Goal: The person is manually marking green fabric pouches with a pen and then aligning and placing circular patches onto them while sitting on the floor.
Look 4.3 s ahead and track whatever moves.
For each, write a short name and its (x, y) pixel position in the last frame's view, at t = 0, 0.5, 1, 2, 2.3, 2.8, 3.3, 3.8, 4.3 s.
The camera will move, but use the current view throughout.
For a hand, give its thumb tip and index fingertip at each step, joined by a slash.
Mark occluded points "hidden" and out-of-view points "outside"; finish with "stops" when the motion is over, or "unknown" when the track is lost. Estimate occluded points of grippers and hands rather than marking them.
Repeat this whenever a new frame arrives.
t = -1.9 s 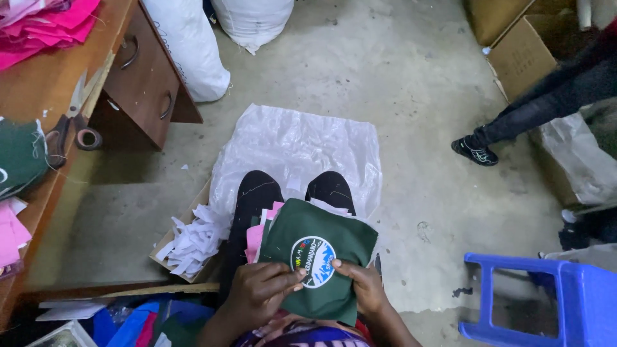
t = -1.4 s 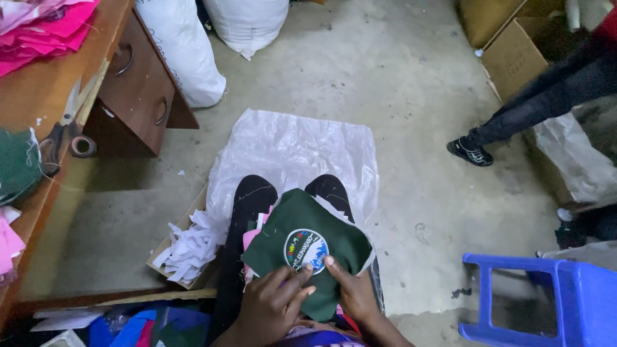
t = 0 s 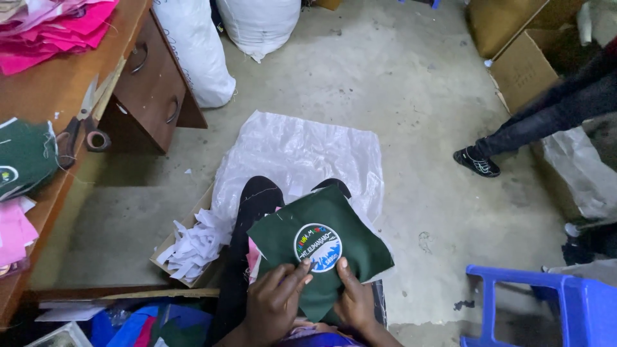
green fabric piece with round logo: (318, 249) (323, 246) (313, 248) (316, 265) (313, 270) (312, 272) (314, 279) stops
small purple pen-like tool: (299, 272) (293, 279) (278, 271) hidden hidden hidden hidden hidden hidden
left hand: (304, 280)/(308, 262) (305, 280)/(301, 260) (305, 278)/(282, 242) (294, 276)/(295, 247) (289, 276)/(295, 250) (288, 275)/(296, 251) (285, 274)/(295, 259) (287, 274)/(297, 258) (284, 272)/(299, 254)
right hand: (335, 274)/(333, 257) (350, 259)/(327, 251) (340, 261)/(324, 256) (342, 268)/(322, 260) (341, 270)/(319, 261) (341, 270)/(321, 261) (342, 273)/(325, 264) (343, 272)/(325, 263) (338, 273)/(321, 266)

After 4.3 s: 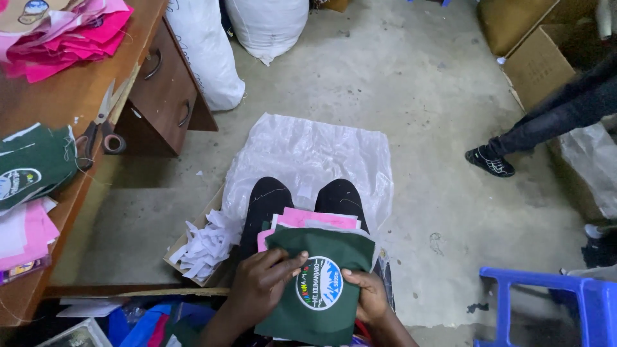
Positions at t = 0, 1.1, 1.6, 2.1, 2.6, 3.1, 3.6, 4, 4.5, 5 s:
green fabric piece with round logo: (319, 282) (322, 286) (322, 284) (321, 285) (322, 282) (324, 281) (322, 280) (320, 268) (322, 258) (292, 270)
left hand: (291, 274)/(306, 256) (286, 279)/(304, 263) (286, 278)/(305, 261) (288, 279)/(304, 261) (292, 278)/(305, 261) (297, 281)/(307, 258) (294, 279)/(306, 257) (289, 278)/(293, 250) (278, 259)/(278, 229) (279, 288)/(290, 273)
right hand: (346, 275)/(329, 268) (349, 273)/(330, 269) (350, 273)/(330, 268) (351, 273)/(328, 272) (352, 276)/(337, 274) (352, 273)/(335, 267) (353, 276)/(338, 274) (343, 273)/(336, 255) (351, 263)/(341, 254) (343, 266)/(352, 246)

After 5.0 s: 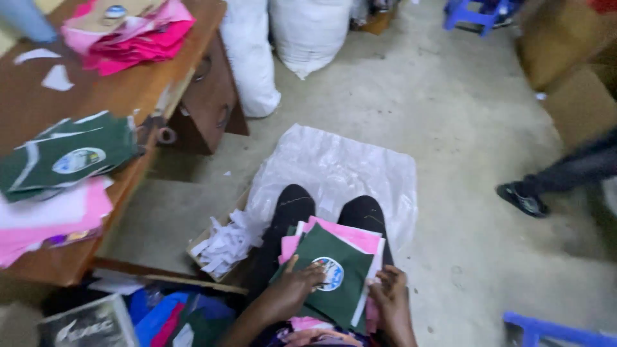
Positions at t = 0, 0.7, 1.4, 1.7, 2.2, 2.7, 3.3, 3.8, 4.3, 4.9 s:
green fabric piece with round logo: (328, 275) (340, 241) stops
green fabric piece with round logo: (77, 160) (114, 143) (228, 160) (349, 254) (367, 284) (360, 289) (358, 291) stops
small purple pen-like tool: hidden hidden hidden hidden (312, 265) (342, 281) (336, 272) (331, 265) (330, 263) (336, 269)
left hand: (310, 290)/(323, 279) (134, 158)/(141, 151) (221, 213)/(230, 197) (344, 316)/(355, 307) (333, 270)/(325, 257) (344, 287)/(355, 259) (336, 285)/(345, 267) (333, 282)/(346, 268) (334, 281)/(347, 268) (341, 283)/(350, 276)
right hand: (374, 286)/(386, 269) (375, 265)/(378, 262) (382, 269)/(367, 268) (367, 266)/(358, 256) (383, 289)/(386, 275) (375, 288)/(368, 283) (380, 282)/(371, 281) (381, 293)/(371, 282) (380, 285)/(369, 282) (382, 284)/(370, 284)

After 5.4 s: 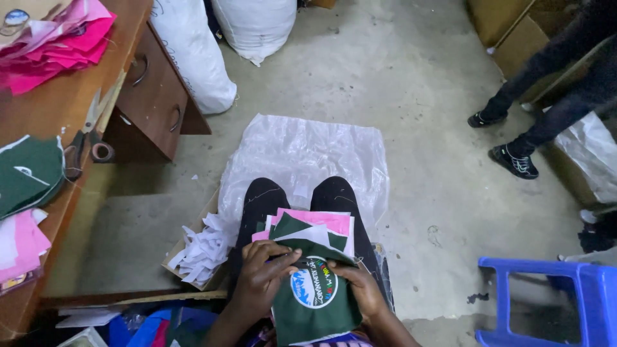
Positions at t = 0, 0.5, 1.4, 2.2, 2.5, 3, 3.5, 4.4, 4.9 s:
green fabric piece with round logo: (314, 283) (314, 285) (314, 284) (315, 283) (316, 284) (315, 285) (313, 283) (312, 274) (308, 269)
right hand: (335, 269)/(327, 264) (333, 268)/(331, 262) (342, 265)/(333, 257) (337, 267)/(327, 265) (341, 265)/(330, 259) (342, 266)/(334, 263) (342, 265)/(332, 256) (339, 255)/(325, 258) (338, 255)/(323, 257)

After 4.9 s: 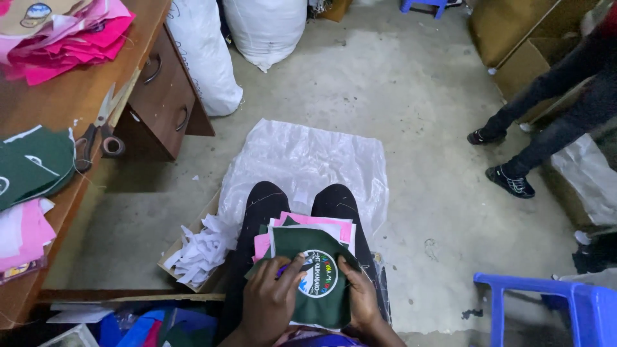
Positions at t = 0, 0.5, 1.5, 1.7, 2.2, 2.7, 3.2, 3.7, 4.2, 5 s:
green fabric piece with round logo: (314, 274) (312, 273) (315, 271) (314, 270) (324, 267) (332, 260) (331, 264) (331, 267) (329, 269) (326, 271)
small purple pen-like tool: (285, 271) (295, 264) hidden hidden (291, 272) (291, 268) (292, 266) (292, 269) (293, 266) (300, 273)
right hand: (344, 262)/(329, 263) (341, 259)/(320, 260) (343, 266)/(324, 260) (342, 266)/(325, 258) (356, 257)/(333, 255) (364, 251)/(338, 248) (361, 252)/(333, 250) (359, 252)/(334, 251) (359, 254)/(331, 253) (351, 259)/(334, 253)

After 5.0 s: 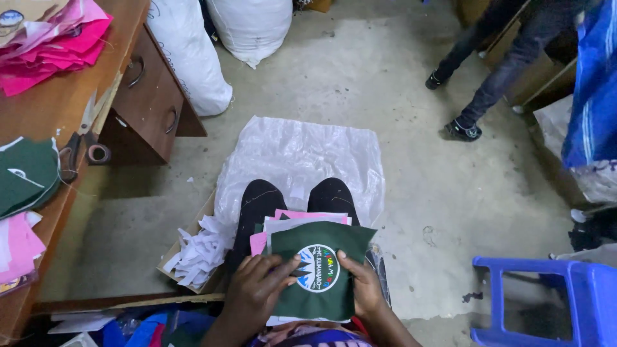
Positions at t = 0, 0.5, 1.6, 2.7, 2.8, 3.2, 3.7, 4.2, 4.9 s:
right hand: (342, 256)/(326, 251) (341, 260)/(327, 256) (344, 262)/(330, 257) (336, 259)/(327, 256) (336, 260)/(326, 257) (336, 260)/(327, 260) (338, 261)/(330, 260) (339, 263)/(333, 259) (342, 268)/(336, 260)

